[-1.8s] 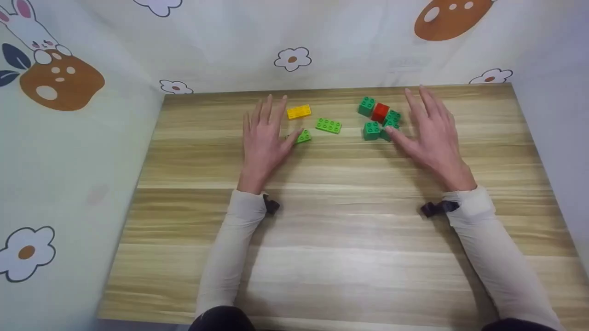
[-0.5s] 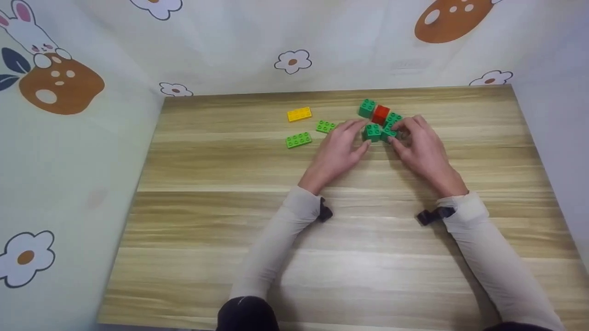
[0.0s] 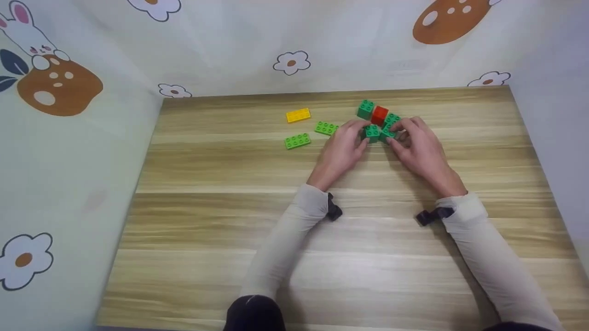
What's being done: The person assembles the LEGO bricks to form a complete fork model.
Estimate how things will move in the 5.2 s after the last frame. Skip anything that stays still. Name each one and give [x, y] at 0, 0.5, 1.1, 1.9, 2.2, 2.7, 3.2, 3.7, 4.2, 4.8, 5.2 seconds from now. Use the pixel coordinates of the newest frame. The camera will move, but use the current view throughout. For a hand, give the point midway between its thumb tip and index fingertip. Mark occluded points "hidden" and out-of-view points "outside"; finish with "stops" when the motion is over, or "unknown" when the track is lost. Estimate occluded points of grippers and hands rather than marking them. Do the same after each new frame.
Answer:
green square brick: [372, 133] [368, 137] [355, 144] [349, 157] [349, 159] stops
green square brick: [387, 134] [386, 133] [380, 131] [360, 145] [355, 149] [352, 151] stops
left hand: [366, 134] [362, 138] [350, 144] [342, 159] stops
right hand: [387, 138] [387, 133] [378, 133] [359, 147] [354, 151] [351, 153] stops

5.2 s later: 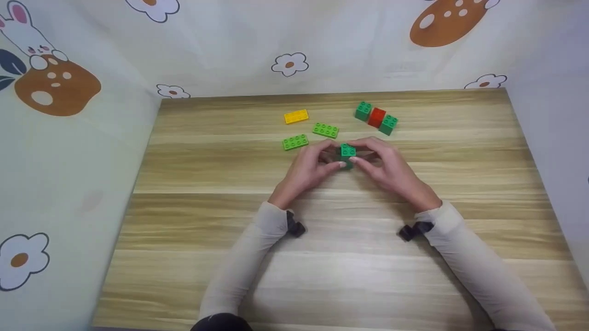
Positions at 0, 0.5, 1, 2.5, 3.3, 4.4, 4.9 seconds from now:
green square brick: [347, 164] [347, 164] [348, 163] [348, 163] [339, 126] [330, 118] [330, 118]
green square brick: [348, 153] [348, 153] [347, 152] [348, 151] [341, 114] [331, 106] [331, 106]
left hand: [340, 159] [340, 159] [340, 160] [339, 159] [293, 143] stops
right hand: [345, 156] [345, 156] [347, 156] [347, 160] [341, 121] [330, 133] [334, 147]

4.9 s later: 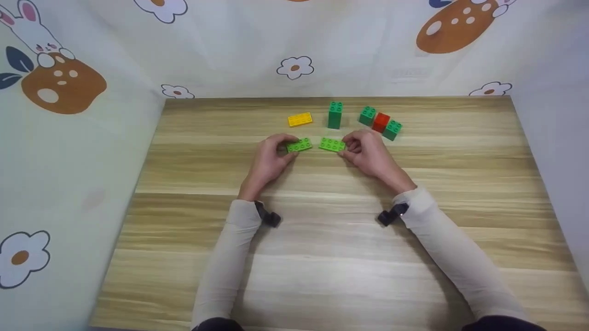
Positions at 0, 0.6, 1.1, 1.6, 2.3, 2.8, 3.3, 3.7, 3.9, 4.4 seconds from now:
lime green flat plate: [299, 145] [317, 159] stops
lime green flat plate: [332, 144] [345, 159] stops
green square brick: [392, 130] [392, 130] [392, 130] [392, 130] [392, 130] [392, 129] [383, 132] [362, 145] [357, 150] [354, 156]
left hand: [294, 150] [311, 163] stops
right hand: [337, 151] [350, 164] [352, 166] [353, 160] [389, 129] [390, 130] [380, 132] [359, 147] [355, 152] [351, 158]

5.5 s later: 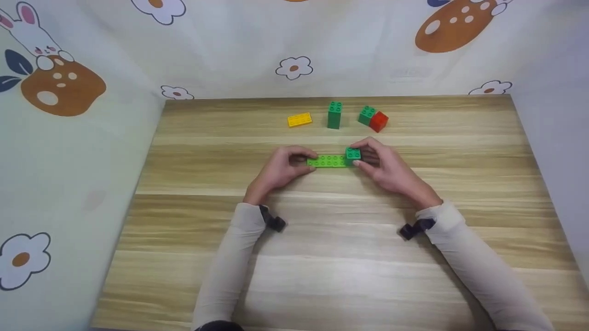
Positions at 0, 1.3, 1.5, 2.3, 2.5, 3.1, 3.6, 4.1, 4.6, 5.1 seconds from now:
right hand: [349, 159] [348, 160] [349, 162] [348, 161] [348, 161] [346, 158] [370, 132] [379, 122] stops

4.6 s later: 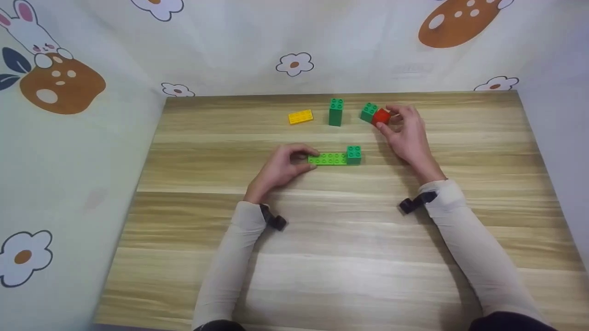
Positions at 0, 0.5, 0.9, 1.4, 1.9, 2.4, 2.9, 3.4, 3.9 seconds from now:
red square brick: [381, 117] [377, 119] [369, 124] [351, 134] [339, 144] [336, 152] stops
right hand: [378, 118] [377, 121] [367, 125] [350, 135] [338, 145] [335, 154] stops

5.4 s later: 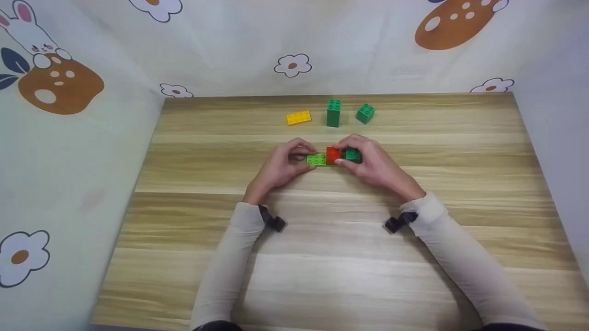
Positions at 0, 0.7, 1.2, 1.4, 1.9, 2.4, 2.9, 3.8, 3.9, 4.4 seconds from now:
right hand: [330, 158] [330, 158] [331, 156] [333, 155] [336, 150] [362, 123] [366, 116] stops

